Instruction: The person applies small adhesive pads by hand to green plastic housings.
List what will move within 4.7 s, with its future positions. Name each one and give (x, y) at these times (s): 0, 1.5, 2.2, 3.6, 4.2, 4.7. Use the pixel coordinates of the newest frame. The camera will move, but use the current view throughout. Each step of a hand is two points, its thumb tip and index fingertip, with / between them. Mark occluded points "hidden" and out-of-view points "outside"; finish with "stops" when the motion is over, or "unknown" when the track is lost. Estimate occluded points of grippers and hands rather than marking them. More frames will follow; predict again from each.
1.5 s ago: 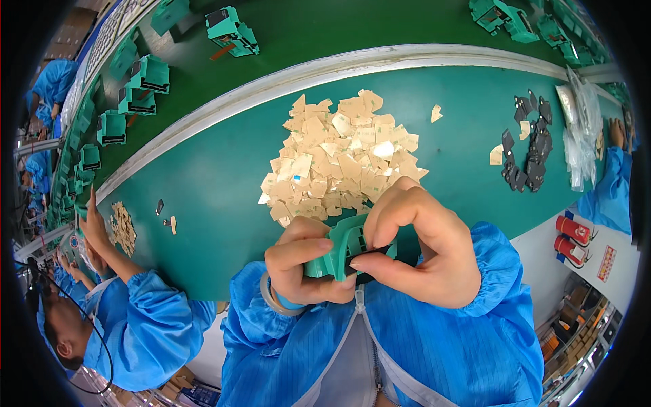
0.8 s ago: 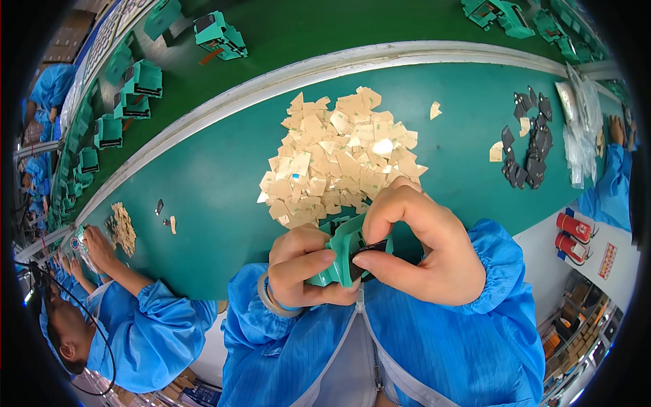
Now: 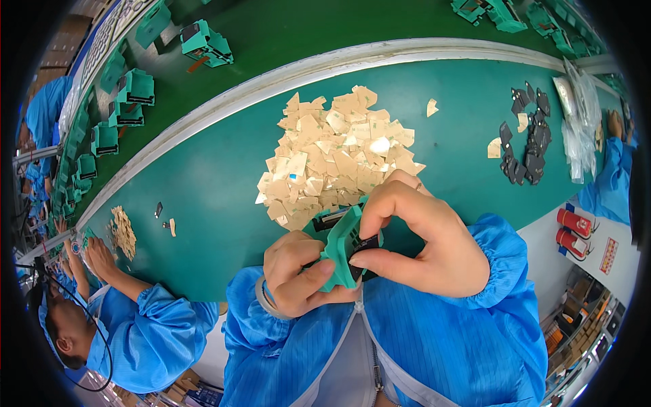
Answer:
green plastic housing: (342, 247) (346, 200) (350, 180) (233, 10) stops
black adhesive pad: (364, 247) hidden hidden (226, 3) stops
black adhesive pad: hidden hidden hidden (442, 249) (347, 181) (359, 192)
beige backing paper: hidden hidden hidden (442, 248) (346, 180) (359, 190)
left hand: (364, 288)/(336, 261) (300, 190)/(320, 165) (304, 164)/(316, 139) (391, 263)/(409, 254) (337, 195)/(338, 178) (354, 206)/(355, 194)
right hand: (366, 265)/(371, 237) (360, 262)/(362, 157) (401, 203)/(401, 126) (449, 262)/(444, 260) (366, 204)/(359, 193) (374, 189)/(372, 174)

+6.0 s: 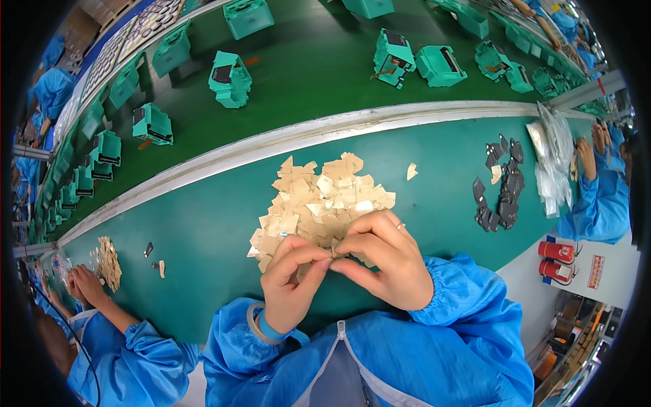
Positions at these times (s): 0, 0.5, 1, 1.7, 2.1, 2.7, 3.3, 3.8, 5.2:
green plastic housing: (439, 65) (439, 65) (439, 65) (439, 65) (439, 65) (439, 65) (439, 65) (439, 65) (397, 185)
black adhesive pad: (335, 252) (333, 256) (316, 236) (343, 254) (337, 257) (340, 261) (336, 261) (321, 250) (389, 103)
beige backing paper: (335, 248) (335, 252) (319, 243) (343, 253) (336, 254) (337, 256) (336, 254) (347, 213) hidden
left hand: (327, 263)/(327, 255) (327, 261)/(327, 252) (317, 254)/(312, 244) (343, 271)/(336, 253) (334, 269)/(333, 259) (340, 273)/(337, 262) (334, 273)/(333, 262) (307, 257)/(312, 224) (327, 272)/(313, 215)
right hand: (345, 262)/(350, 251) (344, 262)/(349, 247) (368, 228)/(372, 226) (353, 257)/(349, 246) (351, 259)/(350, 246) (351, 264)/(348, 253) (344, 267)/(346, 256) (378, 246)/(358, 228) (445, 155)/(398, 117)

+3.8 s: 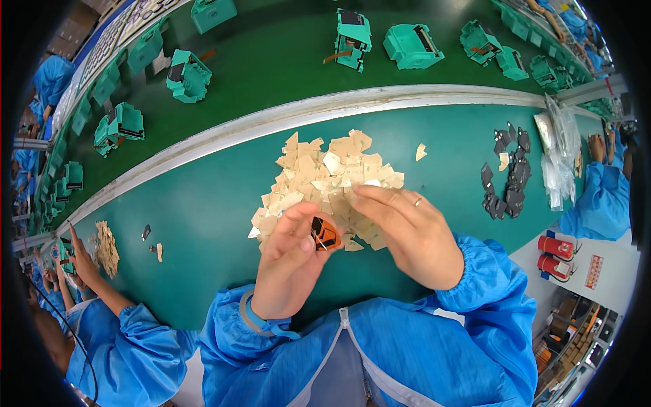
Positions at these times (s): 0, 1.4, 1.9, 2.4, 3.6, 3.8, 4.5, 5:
green plastic housing: (412, 47) (413, 164) (374, 236) (382, 231) (375, 244) (368, 240) (377, 242) (377, 241)
black adhesive pad: (324, 234) (401, 79) (364, 156) (379, 146) (419, 215) (399, 212) (394, 216) (394, 216)
left hand: (309, 241)/(315, 206) (331, 258)/(317, 196) (355, 264)/(328, 203) (338, 259)/(329, 209) (385, 237)/(384, 203) (374, 236)/(370, 206) (382, 237)/(378, 211) (384, 234)/(380, 213)
right hand: (385, 231)/(364, 211) (461, 136)/(410, 95) (414, 207)/(374, 168) (415, 196)/(385, 153) (404, 220)/(424, 208) (387, 222)/(409, 208) (388, 222)/(408, 215) (388, 221)/(409, 217)

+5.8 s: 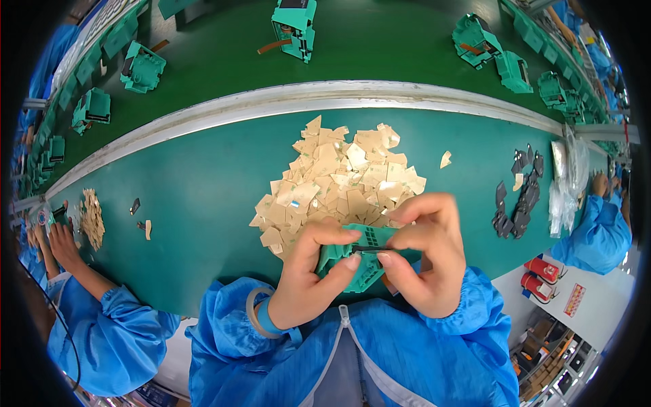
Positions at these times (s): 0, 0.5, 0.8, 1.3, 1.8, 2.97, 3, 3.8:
green plastic housing: (358, 258) (340, 273) (338, 275) (341, 274) (340, 276) (337, 264) (343, 266) (353, 279)
black adhesive pad: (372, 249) (361, 274) (358, 280) (359, 281) (358, 285) (352, 272) (345, 272) (359, 283)
left hand: (352, 263)/(354, 239) (347, 296)/(329, 257) (343, 309)/(323, 266) (347, 310)/(330, 268) (344, 318)/(323, 277) (346, 313)/(321, 289) (346, 312)/(322, 288) (347, 322)/(321, 295)
right hand: (378, 258)/(395, 250) (356, 288)/(379, 268) (352, 292)/(375, 281) (352, 292)/(376, 281) (359, 288)/(376, 282) (356, 280)/(375, 240) (360, 267)/(383, 221) (358, 310)/(344, 239)

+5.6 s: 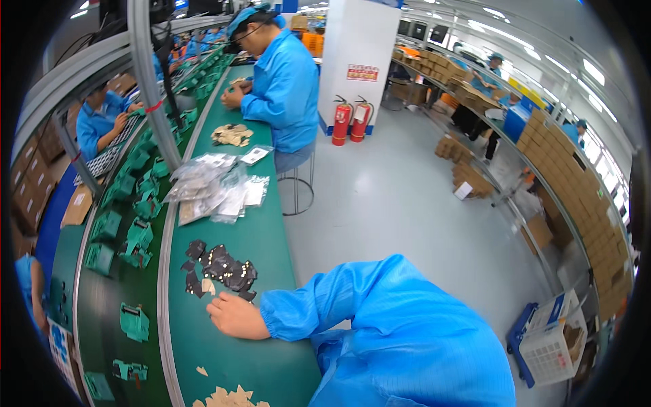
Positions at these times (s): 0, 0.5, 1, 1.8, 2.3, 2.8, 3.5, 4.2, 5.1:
right hand: (223, 321)/(225, 318) (225, 323)/(225, 320) (221, 303)/(216, 298) outside outside outside outside outside outside

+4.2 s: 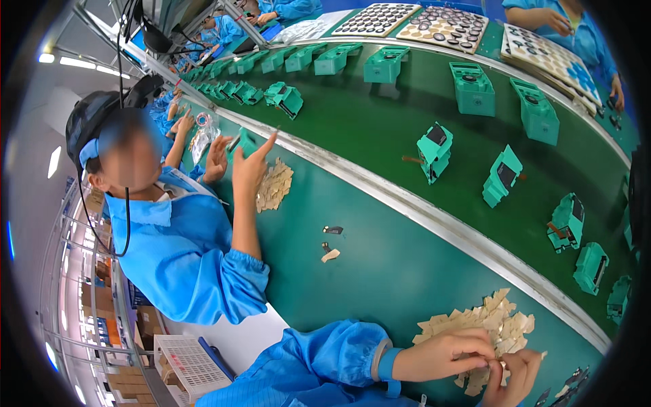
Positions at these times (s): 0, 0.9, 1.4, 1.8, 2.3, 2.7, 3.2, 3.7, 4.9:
left hand: (482, 365)/(488, 362) (478, 362)/(494, 354) (459, 355)/(465, 350) (462, 350)/(464, 347) (467, 350)/(473, 347) (466, 350)/(472, 348) (478, 360)/(489, 349) (481, 364)/(493, 359) (494, 376)/(505, 365)
right hand: (498, 359)/(507, 355) (498, 363)/(515, 337) (475, 365)/(482, 356) (489, 359)/(491, 354) (482, 363)/(488, 356) (491, 360)/(501, 349) (505, 360)/(513, 356) (491, 372)/(504, 365) (518, 366)/(520, 361)

